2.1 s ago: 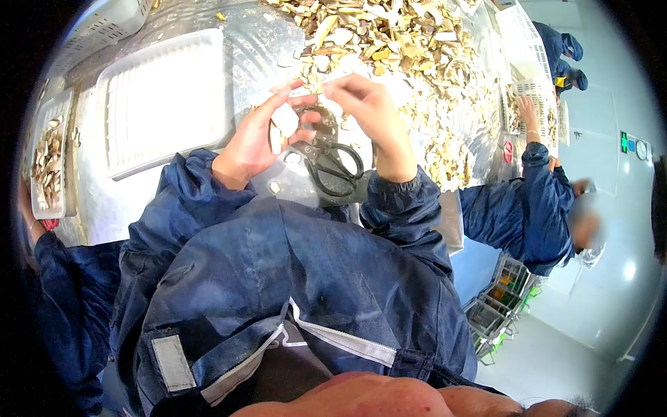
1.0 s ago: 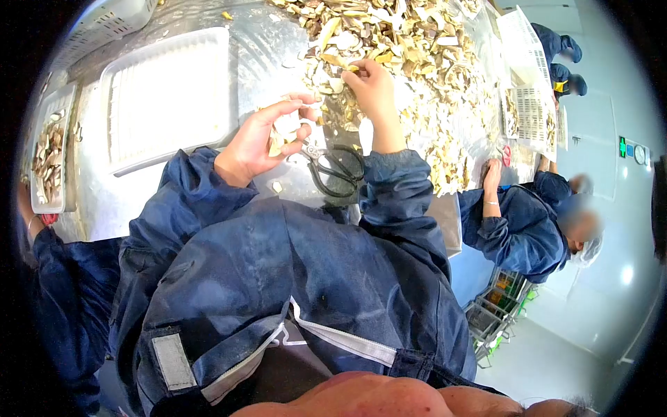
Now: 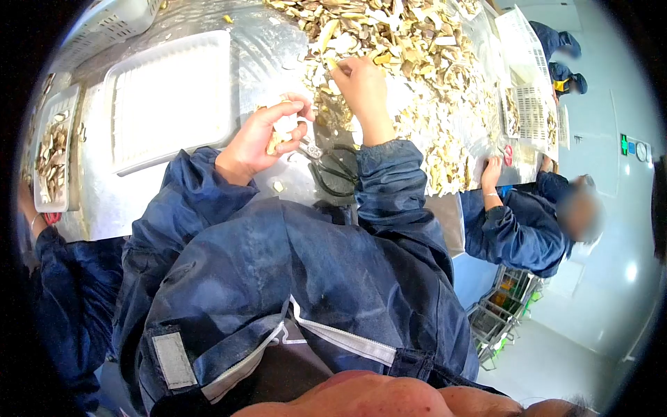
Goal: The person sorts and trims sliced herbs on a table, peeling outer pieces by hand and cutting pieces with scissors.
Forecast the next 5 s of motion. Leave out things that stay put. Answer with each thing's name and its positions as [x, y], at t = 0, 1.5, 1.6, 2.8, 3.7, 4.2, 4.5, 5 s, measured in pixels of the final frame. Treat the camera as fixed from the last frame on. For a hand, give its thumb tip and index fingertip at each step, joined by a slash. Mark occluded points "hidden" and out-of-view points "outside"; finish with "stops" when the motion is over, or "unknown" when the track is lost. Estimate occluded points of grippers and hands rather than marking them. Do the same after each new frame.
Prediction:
bunch of pale dried slices: [282, 130] [285, 134] [284, 134] [283, 122] [282, 126] [160, 82] stops
narrow tan dried slice: [333, 66] [325, 115] [326, 114] hidden hidden hidden hidden hidden
left hand: [297, 104]/[305, 104] [312, 116]/[316, 111] [312, 116]/[316, 111] [290, 95]/[304, 97] [291, 99]/[303, 94] [192, 70]/[184, 56] [206, 70]/[197, 44] [306, 107]/[317, 108]
right hand: [335, 71]/[342, 67] [328, 119]/[323, 117] [330, 119]/[325, 118] [321, 70]/[329, 74] [349, 84]/[354, 78] [339, 83]/[349, 73] [347, 93]/[355, 94] [350, 77]/[350, 65]

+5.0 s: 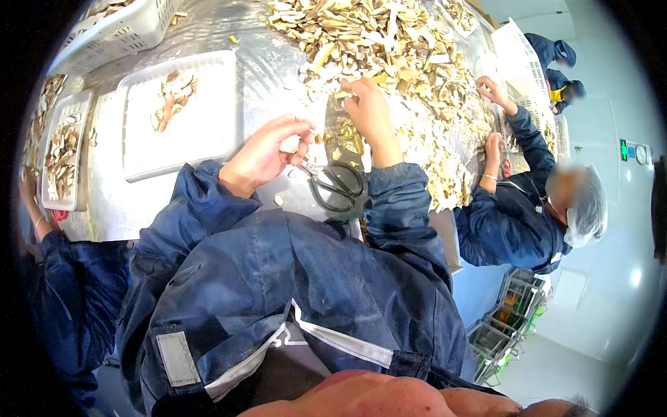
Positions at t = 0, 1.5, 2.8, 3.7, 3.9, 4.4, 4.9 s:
bunch of cream and brown slices: [291, 146] [283, 138] [284, 136] [278, 136] [280, 140] [289, 145] [289, 144]
long white dried slice: hidden hidden hidden [316, 110] [302, 123] [311, 135] [315, 128]
left hand: [305, 125]/[315, 127] [289, 117]/[301, 118] [284, 113]/[303, 111] [281, 109]/[293, 109] [291, 115]/[295, 114] [311, 139]/[308, 139] [309, 136]/[305, 141]
right hand: [347, 97]/[347, 86] [329, 90]/[338, 92] [327, 95]/[334, 93] [316, 100]/[320, 105] [309, 120]/[309, 119] [310, 131]/[312, 136] [319, 115]/[317, 121]

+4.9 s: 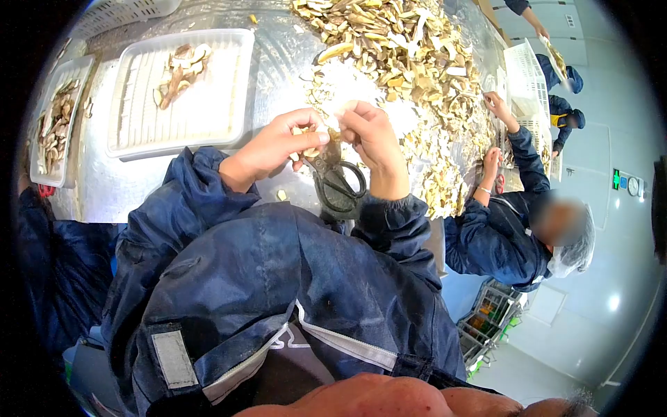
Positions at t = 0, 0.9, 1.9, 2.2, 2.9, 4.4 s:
bunch of cream and brown slices: [304, 141] [290, 113] [291, 129] [291, 128] [290, 123] [294, 118]
left hand: [327, 135]/[321, 139] [287, 93]/[308, 95] [312, 112]/[313, 109] [308, 110]/[312, 107] [304, 101]/[312, 97] [292, 100]/[305, 92]
right hand: [338, 114]/[334, 119] [319, 89]/[317, 80] [322, 112]/[319, 108] [330, 108]/[326, 106] [332, 111]/[327, 111] [304, 91]/[308, 71]

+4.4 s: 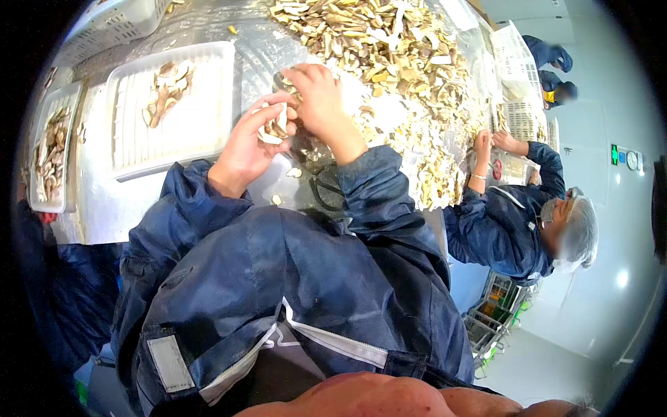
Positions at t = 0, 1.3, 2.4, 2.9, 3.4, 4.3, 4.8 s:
bunch of cream and brown slices: [274, 126] [177, 119] [177, 119] [177, 119] [177, 119] hidden hidden
cream dried slice: hidden hidden hidden [311, 102] [306, 124] [299, 130] [291, 118]
left hand: [276, 106]/[287, 97] [165, 87]/[141, 65] [278, 121]/[281, 104] [271, 104]/[289, 101] [291, 123]/[294, 105] [286, 123]/[291, 104] [285, 123]/[288, 105]
right hand: [288, 96]/[290, 76] [386, 109]/[399, 87] [332, 103]/[340, 98] [314, 117]/[320, 107] [312, 126]/[311, 129] [308, 131]/[305, 135] [296, 116]/[294, 120]

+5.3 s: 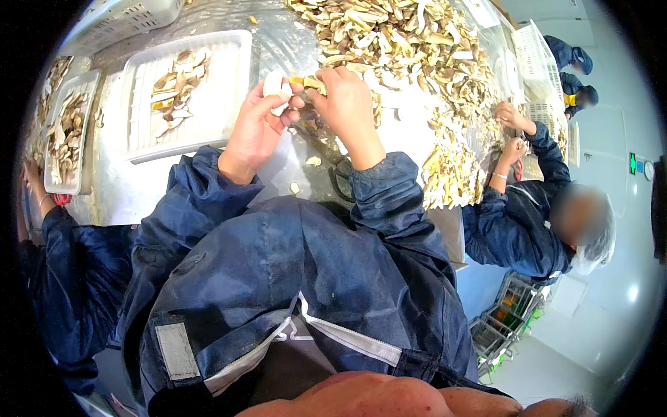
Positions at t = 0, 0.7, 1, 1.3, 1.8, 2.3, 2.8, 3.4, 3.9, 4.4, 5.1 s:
bunch of white dried slices: [276, 91] [269, 96] [269, 93] [289, 94] [289, 94] [293, 95] [275, 91] hidden hidden hidden hidden
bunch of yellowish dried slices: hidden hidden hidden hidden hidden hidden hidden hidden [333, 143] [322, 153] [323, 162]
orange-edged dried slice: [298, 80] [300, 82] [317, 94] [318, 104] [315, 103] [316, 110] hidden hidden hidden hidden hidden
left hand: [284, 93]/[289, 78] [260, 83]/[281, 77] [274, 87]/[280, 78] [302, 101]/[302, 86] [305, 106]/[303, 87] [305, 105]/[304, 89] [286, 97]/[281, 80] [244, 90]/[239, 65] [337, 128]/[340, 138] [338, 142]/[339, 143] [341, 148]/[345, 150]
right hand: [314, 91]/[322, 78] [307, 85]/[311, 78] [313, 99]/[320, 89] [312, 109]/[314, 98] [318, 104]/[315, 100] [321, 107]/[318, 100] [375, 118]/[376, 116] [357, 138]/[364, 137] [369, 146]/[373, 145] [385, 131]/[392, 120] [407, 138]/[414, 130]

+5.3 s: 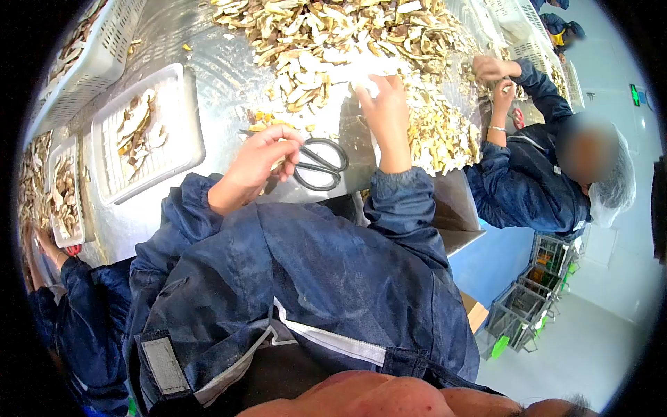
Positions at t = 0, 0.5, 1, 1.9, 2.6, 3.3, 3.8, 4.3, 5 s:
bunch of yellowish dried slices: [279, 158] [283, 145] [279, 146] [276, 146] [279, 153] [273, 150] [267, 148] [272, 146] [258, 149]
pale yellow dried slice: hidden hidden [332, 98] [294, 125] [303, 135] hidden hidden hidden hidden
left hand: [295, 142]/[301, 143] [283, 117]/[302, 122] [281, 124]/[295, 123] [291, 122]/[297, 126] [296, 129]/[300, 135] [274, 120]/[289, 127] [268, 120]/[280, 130] [266, 115]/[287, 123] [258, 125]/[269, 125]
right hand: [362, 89]/[372, 79] [316, 110]/[316, 111] [333, 106]/[331, 110] [316, 125]/[313, 127] [310, 123]/[307, 129] [323, 109]/[328, 106] [319, 94]/[323, 83] [332, 107]/[329, 110] [320, 120]/[322, 106]

